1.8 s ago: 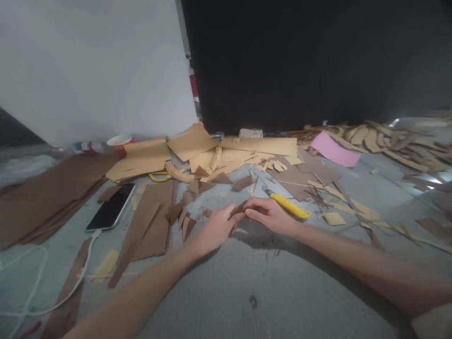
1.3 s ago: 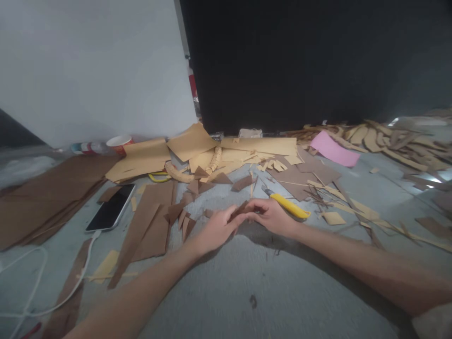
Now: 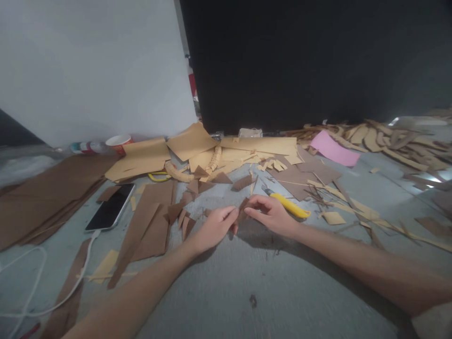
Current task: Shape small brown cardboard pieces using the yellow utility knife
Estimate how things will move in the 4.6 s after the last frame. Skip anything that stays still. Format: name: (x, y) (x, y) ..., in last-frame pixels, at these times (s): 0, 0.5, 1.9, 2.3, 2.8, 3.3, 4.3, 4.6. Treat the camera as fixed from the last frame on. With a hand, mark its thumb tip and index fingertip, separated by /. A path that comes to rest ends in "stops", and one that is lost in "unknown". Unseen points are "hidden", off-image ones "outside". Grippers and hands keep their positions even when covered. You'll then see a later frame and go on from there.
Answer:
left hand: (239, 208)/(235, 228) (241, 215)/(238, 234) (247, 217)/(246, 230) (247, 218)/(245, 233) (248, 220)/(242, 233) (248, 222)/(247, 231) (250, 221)/(248, 232) (247, 213)/(243, 227)
right hand: (245, 210)/(247, 215) (245, 210)/(248, 211) (243, 210)/(252, 219) (242, 213)/(254, 220) (244, 212)/(260, 217) (245, 209)/(250, 216) (244, 209)/(256, 218) (249, 201)/(258, 212)

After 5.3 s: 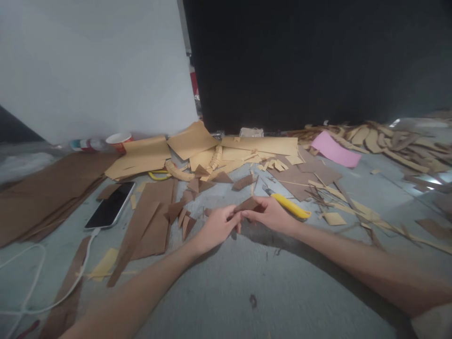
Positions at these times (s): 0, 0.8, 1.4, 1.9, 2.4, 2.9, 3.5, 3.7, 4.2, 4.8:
left hand: (244, 212)/(240, 224) (244, 208)/(242, 215) (236, 197)/(239, 210) (241, 202)/(240, 215) (246, 209)/(242, 220) (247, 210)/(243, 221) (235, 224)/(241, 212) (232, 228)/(239, 213) stops
right hand: (242, 212)/(246, 216) (249, 198)/(252, 214) (246, 202)/(248, 215) (246, 202)/(250, 214) (247, 202)/(255, 215) (246, 205)/(253, 218) (241, 204)/(246, 204) (241, 207)/(244, 204) (244, 205)/(244, 207) (248, 209)/(246, 215)

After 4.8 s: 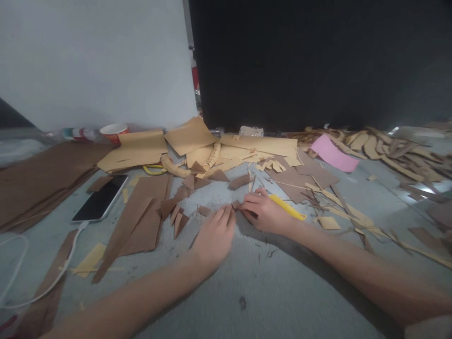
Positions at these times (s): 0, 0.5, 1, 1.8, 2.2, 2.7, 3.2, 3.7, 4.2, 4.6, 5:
right hand: (243, 209)/(241, 215) (247, 212)/(247, 217) (248, 216)/(246, 217) (238, 219)/(238, 215) (243, 216)/(245, 218) (241, 209)/(244, 215) (240, 207)/(245, 213) (240, 206)/(247, 213) (242, 207)/(249, 214) (241, 207)/(248, 214) (245, 214)/(241, 212)

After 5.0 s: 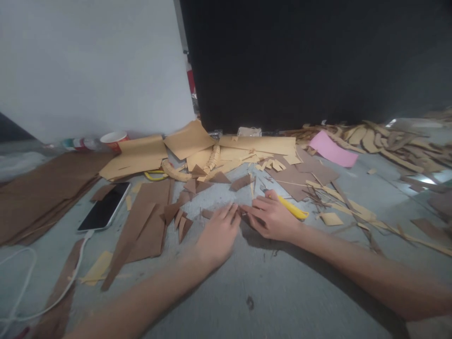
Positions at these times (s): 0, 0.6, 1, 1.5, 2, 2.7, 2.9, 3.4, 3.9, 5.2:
left hand: (228, 233)/(241, 213) (229, 224)/(241, 215) (236, 214)/(238, 211) (235, 213)/(237, 212) (235, 212)/(237, 211) (235, 212)/(238, 212) (236, 213)/(238, 213) (237, 215)/(235, 222) (235, 219)/(242, 216) (233, 232)/(243, 221)
right hand: (249, 215)/(244, 213) (251, 216)/(258, 223) (247, 217)/(251, 220) (243, 216)/(243, 213) (247, 217)/(244, 217) (243, 213)/(244, 212) (242, 214)/(242, 212) (246, 213)/(245, 213) (250, 216)/(248, 216) (247, 217)/(250, 221)

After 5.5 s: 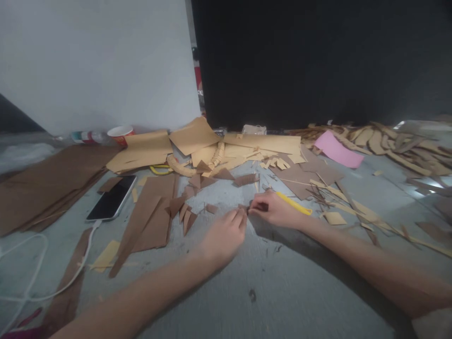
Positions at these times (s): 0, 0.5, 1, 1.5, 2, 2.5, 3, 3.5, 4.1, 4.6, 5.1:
left hand: (236, 229)/(247, 217) (237, 227)/(248, 215) (238, 224)/(247, 215) (239, 224)/(247, 215) (231, 222)/(244, 208) (234, 221)/(245, 210) (234, 221)/(245, 211) (232, 222)/(245, 209) (232, 224)/(247, 209) (231, 223)/(246, 210) (230, 219)/(246, 210)
right hand: (250, 210)/(255, 216) (248, 207)/(255, 214) (248, 206)/(253, 209) (253, 215)/(259, 221) (254, 217)/(266, 227) (253, 196)/(251, 204) (249, 200)/(254, 209) (248, 207)/(251, 211) (253, 213)/(255, 221) (252, 216)/(259, 226) (250, 215)/(249, 216)

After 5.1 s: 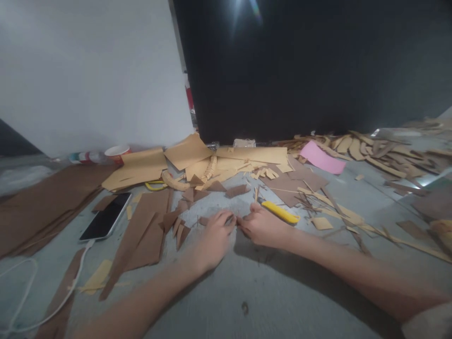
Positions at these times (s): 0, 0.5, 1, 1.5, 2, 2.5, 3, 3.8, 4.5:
left hand: (224, 231)/(239, 221) (228, 221)/(236, 215) (233, 214)/(231, 228) (233, 214)/(232, 229) (233, 216)/(228, 232) (235, 220)/(229, 234) (234, 218)/(228, 232) (235, 219)/(230, 234) (231, 212)/(237, 212)
right hand: (243, 226)/(242, 227) (240, 218)/(241, 224) (237, 213)/(242, 223) (236, 218)/(242, 228) (237, 218)/(241, 227) (237, 218)/(241, 227) (238, 218)/(238, 214) (238, 220)/(238, 219) (239, 219)/(232, 221)

